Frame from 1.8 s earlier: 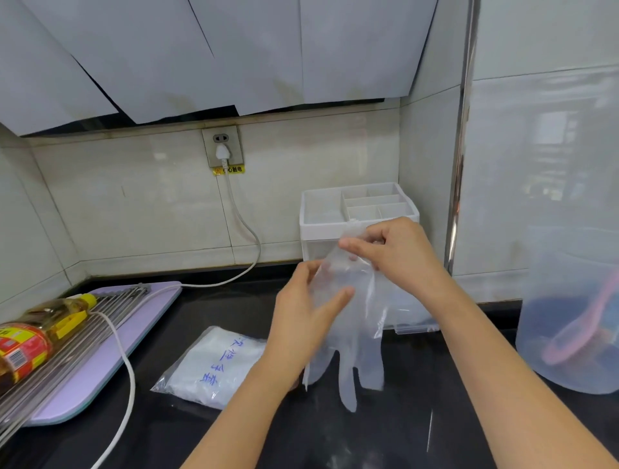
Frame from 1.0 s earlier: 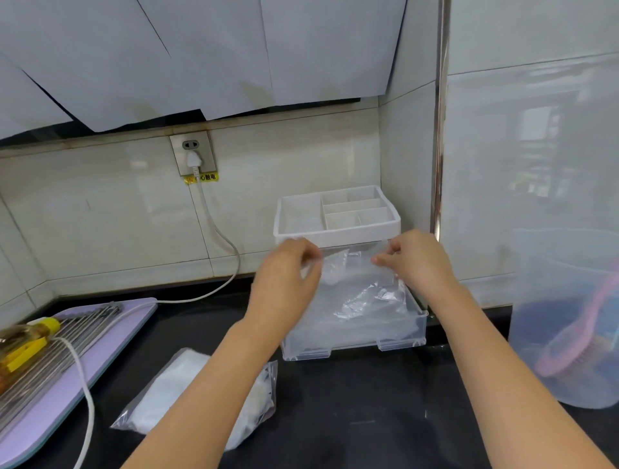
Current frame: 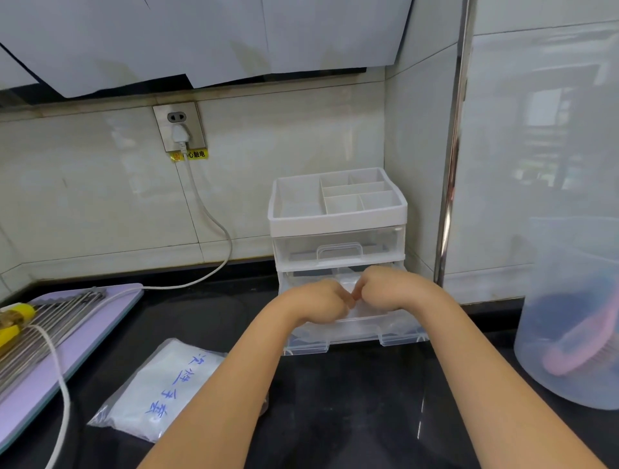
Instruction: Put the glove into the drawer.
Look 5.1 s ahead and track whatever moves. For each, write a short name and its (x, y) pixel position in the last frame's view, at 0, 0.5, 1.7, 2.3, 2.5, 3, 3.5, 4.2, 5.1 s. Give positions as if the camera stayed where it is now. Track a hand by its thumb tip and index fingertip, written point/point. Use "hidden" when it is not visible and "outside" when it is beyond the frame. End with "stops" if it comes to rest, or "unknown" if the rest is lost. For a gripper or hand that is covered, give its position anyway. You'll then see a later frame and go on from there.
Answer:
clear plastic glove: (358, 311) (348, 298) hidden hidden hidden hidden hidden hidden hidden
clear plastic glove: hidden hidden hidden hidden hidden (237, 383) (310, 344) (347, 344) (368, 269)
clear plastic glove: hidden hidden hidden hidden hidden hidden (299, 381) (310, 391) (292, 411)
plastic bag of disposable gloves: (169, 390) (169, 390) (161, 410) (164, 413) (163, 414) (188, 413) (166, 444) stops
left hand: (337, 311)/(355, 305) (329, 299)/(324, 297) (235, 379)/(231, 367) (213, 372)/(213, 375) (208, 379)/(223, 362) (229, 403)/(241, 374) (228, 358)/(248, 314) (297, 310)/(303, 322) (332, 266)/(330, 263)
right hand: (371, 294)/(360, 301) (374, 294)/(368, 305) (232, 395)/(247, 390) (215, 403)/(206, 394) (218, 402)/(214, 404) (248, 350)/(242, 358) (327, 245)/(320, 264) (330, 313)/(347, 323) (345, 209)/(356, 201)

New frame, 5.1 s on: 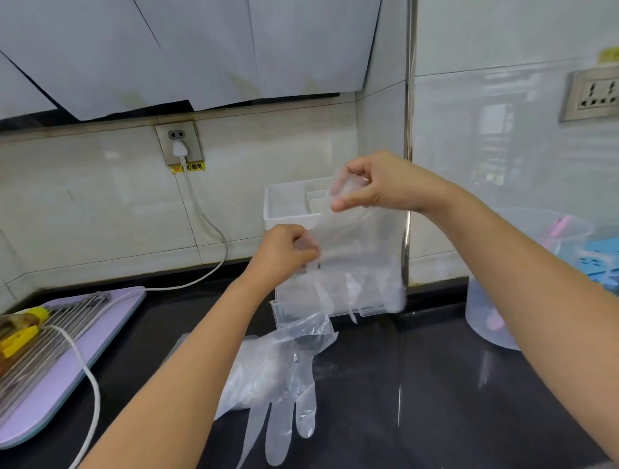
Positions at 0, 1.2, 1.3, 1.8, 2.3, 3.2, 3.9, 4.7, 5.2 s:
clear plastic glove: (346, 251) (346, 278) (340, 289) (337, 285) (337, 283) hidden hidden hidden hidden
clear plastic glove: (285, 377) (285, 377) (285, 377) (285, 377) (285, 377) (292, 378) (317, 276) (321, 288) (335, 292)
left hand: (319, 252)/(317, 250) (318, 289)/(312, 286) (314, 291)/(309, 288) (335, 286)/(338, 289) (318, 277)/(313, 276) (287, 345)/(276, 321) (277, 254)/(279, 273) (318, 273)/(306, 280) (328, 273)/(326, 286)
right hand: (327, 205)/(335, 200) (354, 248)/(334, 253) (348, 271)/(333, 275) (347, 282)/(347, 291) (356, 262)/(351, 275) (315, 326)/(306, 320) (355, 226)/(357, 225) (351, 274)/(330, 287) (353, 283)/(349, 287)

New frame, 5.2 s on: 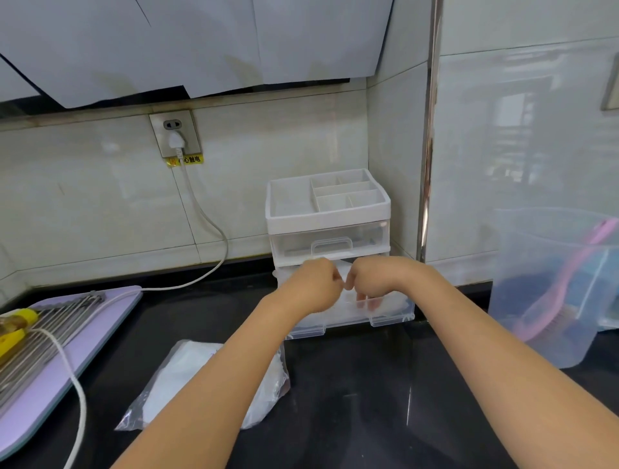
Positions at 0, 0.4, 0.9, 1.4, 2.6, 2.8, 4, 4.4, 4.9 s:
clear plastic glove: (343, 300) (338, 288) (338, 286) (327, 296) hidden hidden hidden hidden hidden
clear plastic glove: hidden hidden hidden hidden hidden hidden (282, 329) (287, 322) (340, 257)
plastic bag of disposable gloves: (203, 385) (203, 385) (203, 385) (203, 385) (185, 404) (187, 404) (202, 397) (181, 398) (212, 394)
left hand: (336, 278)/(333, 293) (333, 296)/(328, 300) (307, 288)/(307, 293) (285, 277)/(276, 292) (223, 375)/(228, 352) (226, 376)/(235, 357) (251, 379)/(240, 367) (297, 383)/(272, 308) (307, 287)/(307, 287)
right hand: (364, 290)/(358, 293) (359, 290)/(335, 296) (366, 279)/(361, 282) (331, 262)/(339, 276) (243, 377)/(238, 369) (248, 368)/(245, 372) (294, 284)/(292, 279) (324, 295)/(289, 274) (355, 179)/(356, 197)

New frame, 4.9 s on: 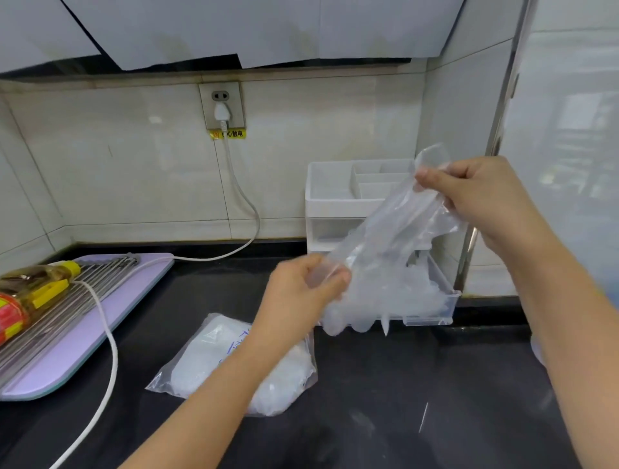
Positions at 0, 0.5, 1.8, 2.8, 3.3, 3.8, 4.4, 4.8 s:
clear plastic glove: (387, 247) (366, 269) (370, 279) hidden hidden hidden hidden hidden
clear plastic glove: hidden hidden hidden hidden hidden hidden (299, 352) (304, 334)
plastic bag of disposable gloves: (235, 367) (235, 367) (235, 367) (235, 367) (228, 372) (230, 370) (251, 379) (264, 368)
left hand: (347, 274)/(347, 274) (323, 210)/(328, 204) (356, 272)/(353, 273) (284, 299)/(287, 290) (262, 349)/(279, 344) (284, 337)/(296, 355) (306, 365)/(279, 378) (279, 345)/(280, 348)
right hand: (414, 163)/(412, 184) (412, 245)/(427, 261) (388, 280)/(388, 265) (310, 325)/(321, 335) (285, 389)/(274, 362) (285, 368)/(276, 373) (307, 339)/(299, 343) (336, 307)/(330, 310)

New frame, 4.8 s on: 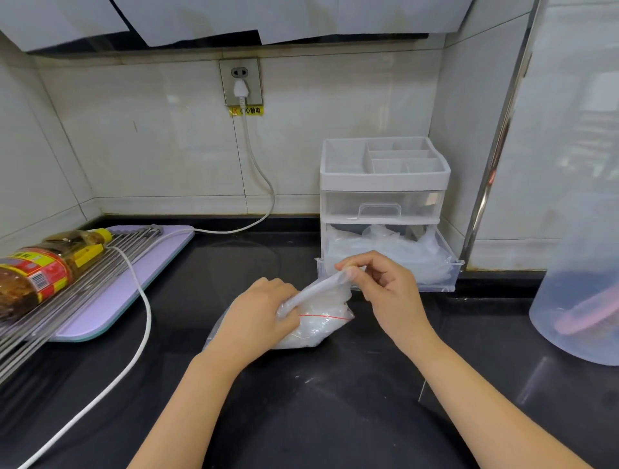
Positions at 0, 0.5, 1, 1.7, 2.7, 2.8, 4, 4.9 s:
clear plastic glove: (317, 290) (366, 272) (401, 287) (386, 227) (379, 257) (380, 259) (370, 248) hidden
plastic bag of disposable gloves: (280, 321) (261, 325) (284, 328) (284, 328) (284, 328) (284, 328) (284, 328) (256, 327)
left hand: (294, 303)/(294, 306) (283, 315)/(279, 304) (407, 259)/(385, 236) (359, 204)/(345, 215) (390, 233)/(393, 238) (388, 242)/(393, 242) (342, 233)/(350, 216) (333, 311)/(333, 309)
right hand: (347, 268)/(341, 270) (451, 221)/(450, 223) (367, 204)/(370, 207) (444, 188)/(447, 194) (397, 255)/(381, 264) (399, 256)/(383, 265) (405, 231)/(410, 245) (335, 293)/(327, 298)

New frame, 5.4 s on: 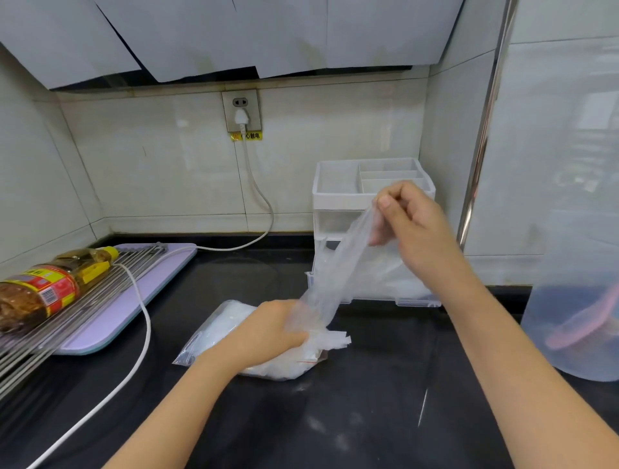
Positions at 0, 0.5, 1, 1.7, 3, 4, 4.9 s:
clear plastic glove: (339, 271) (379, 280) (371, 240) (369, 261) (373, 266) hidden hidden
plastic bag of disposable gloves: (251, 340) (277, 344) (277, 344) (277, 344) (277, 344) (277, 344) (247, 340)
left hand: (305, 329)/(313, 317) (376, 247)/(373, 236) (342, 222)/(333, 240) (343, 256)/(334, 255) (364, 280)/(362, 258) (310, 292)/(319, 266) (308, 328)/(302, 331)
right hand: (382, 196)/(375, 208) (331, 182)/(352, 195) (411, 189)/(413, 189) (385, 243)/(396, 250) (402, 267)/(401, 280) (322, 324)/(315, 314) (347, 252)/(339, 265)

